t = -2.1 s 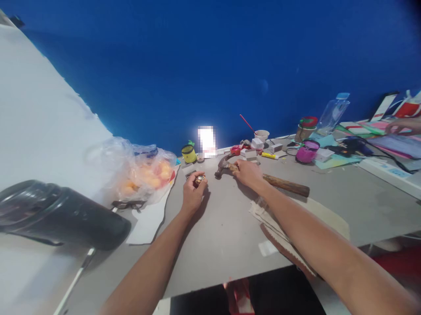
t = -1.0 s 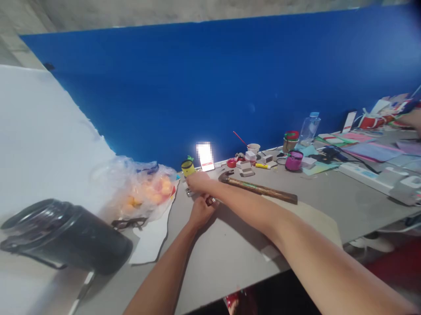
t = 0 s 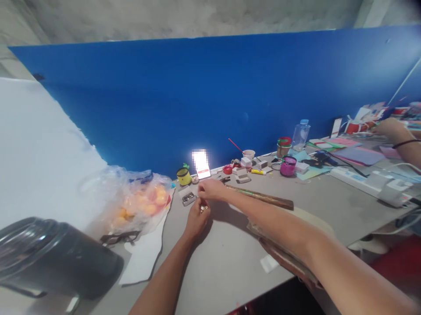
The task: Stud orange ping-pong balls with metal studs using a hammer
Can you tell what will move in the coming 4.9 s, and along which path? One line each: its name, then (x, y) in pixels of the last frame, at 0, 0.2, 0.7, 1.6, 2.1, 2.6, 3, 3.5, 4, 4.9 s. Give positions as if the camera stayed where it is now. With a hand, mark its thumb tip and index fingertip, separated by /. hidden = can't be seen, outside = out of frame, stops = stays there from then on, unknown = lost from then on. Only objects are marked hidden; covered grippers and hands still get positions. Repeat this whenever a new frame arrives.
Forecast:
studded orange ping-pong ball: (203, 208) (202, 206) (204, 208) (204, 201) (203, 200) (202, 199) (204, 201) (206, 203) stops
left hand: (209, 208)/(208, 208) (210, 205)/(209, 206) (210, 203)/(211, 207) (202, 196)/(204, 195) (200, 197)/(203, 195) (200, 196)/(202, 194) (210, 200)/(204, 193) (213, 207)/(208, 196) (216, 209)/(211, 199) (217, 209)/(214, 203)
right hand: (200, 195)/(200, 197) (210, 201)/(210, 202) (210, 204)/(213, 205) (215, 198)/(215, 196) (216, 196)/(216, 195) (214, 196)/(215, 194) (213, 196)/(216, 194) (210, 202)/(213, 200) (211, 205)/(213, 204) (210, 207)/(213, 204)

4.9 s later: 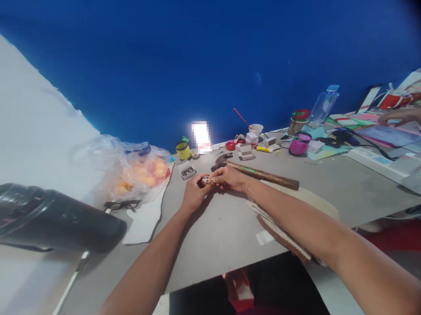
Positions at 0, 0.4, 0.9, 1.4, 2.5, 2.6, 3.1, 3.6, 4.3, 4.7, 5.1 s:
wooden-handled claw hammer: (254, 172) (254, 172) (254, 172) (254, 172) (241, 165) (241, 166) (242, 160) (242, 160) (253, 173) stops
studded orange ping-pong ball: (206, 180) (206, 181) (205, 180) (204, 180) (195, 179) (194, 179) (196, 178) (194, 177) (198, 177) (204, 181) (201, 178)
right hand: (208, 182)/(211, 180) (207, 184)/(210, 182) (207, 182)/(209, 182) (203, 182)/(209, 182) (218, 165)/(218, 159) (217, 167)/(215, 161) (217, 161)/(216, 157) (220, 162)/(217, 160) (228, 168)/(229, 167) (221, 168)/(221, 166) (224, 166)/(222, 166)

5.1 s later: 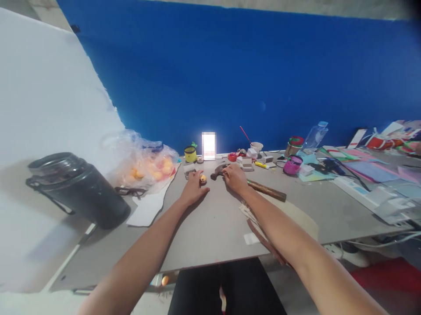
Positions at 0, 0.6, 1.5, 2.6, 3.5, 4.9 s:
studded orange ping-pong ball: (203, 179) (202, 176) (202, 177) (210, 189) (205, 183) (206, 177)
left hand: (208, 188)/(204, 171) (206, 176)/(206, 179) (200, 174)/(204, 172) (215, 183)/(212, 189) (215, 184)/(215, 187) (207, 176)/(209, 173)
right hand: (225, 172)/(223, 173) (222, 175)/(219, 176) (215, 183)/(214, 184) (200, 167)/(198, 170) (190, 173)/(189, 171) (212, 178)/(214, 178)

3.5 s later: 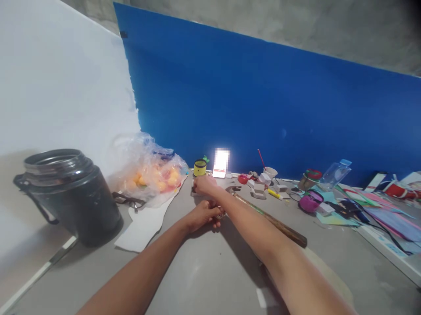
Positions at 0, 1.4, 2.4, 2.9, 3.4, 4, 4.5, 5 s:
left hand: (227, 211)/(225, 213) (219, 199)/(220, 194) (225, 208)/(218, 199) (224, 211)/(219, 199) (224, 213)/(223, 201) stops
right hand: (197, 189)/(196, 187) (225, 202)/(225, 201) (225, 203)/(225, 201) (224, 204)/(225, 204) (223, 207)/(224, 208) stops

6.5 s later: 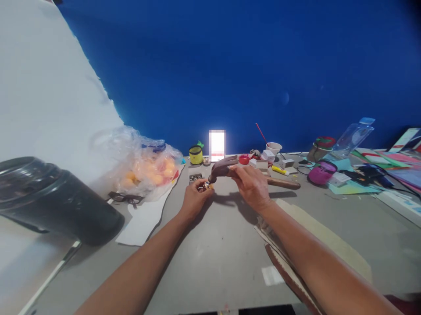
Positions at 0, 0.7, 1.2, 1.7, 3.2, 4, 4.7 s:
wooden-handled claw hammer: (255, 177) (255, 177) (261, 179) (266, 193) stops
studded orange ping-pong ball: (205, 186) (205, 186) (208, 185) (210, 186) hidden (212, 190) (215, 188)
left hand: (213, 191)/(211, 183) (214, 192)/(212, 184) (215, 191)/(212, 180) (218, 190)/(216, 184) (223, 200)/(221, 192) (218, 197)/(218, 190) (220, 195)/(218, 182)
right hand: (233, 173)/(232, 168) (232, 174)/(229, 170) (237, 174)/(234, 167) (239, 183)/(237, 178) (193, 177)/(192, 174) (215, 180)/(211, 178) (222, 190)/(224, 186)

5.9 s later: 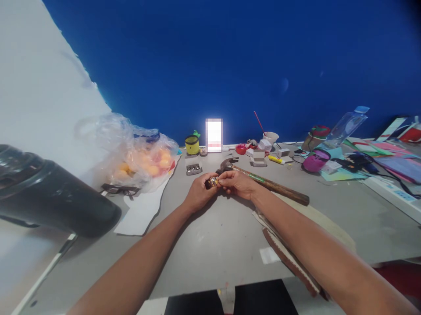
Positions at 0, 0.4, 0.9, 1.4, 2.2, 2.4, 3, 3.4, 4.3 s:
wooden-handled claw hammer: (262, 181) (262, 181) (262, 181) (262, 181) (262, 182) (262, 179) (256, 167) (253, 168) (253, 168)
studded orange ping-pong ball: (213, 182) (213, 182) (213, 182) (214, 182) (210, 178) (207, 177) (203, 176) stops
left hand: (221, 186)/(220, 177) (220, 186)/(219, 178) (219, 187)/(220, 179) (220, 187)/(219, 181) (217, 185)/(215, 173) (214, 181)/(210, 172) (211, 180)/(209, 173) (211, 181)/(209, 175) (212, 180)/(210, 177)
right hand: (216, 184)/(220, 181) (216, 184)/(220, 182) (216, 185)/(218, 182) (216, 186)/(218, 184) (234, 173)/(240, 169) (235, 171)/(240, 168) (231, 162)/(231, 155) (227, 164)/(225, 160) (230, 164)/(229, 157)

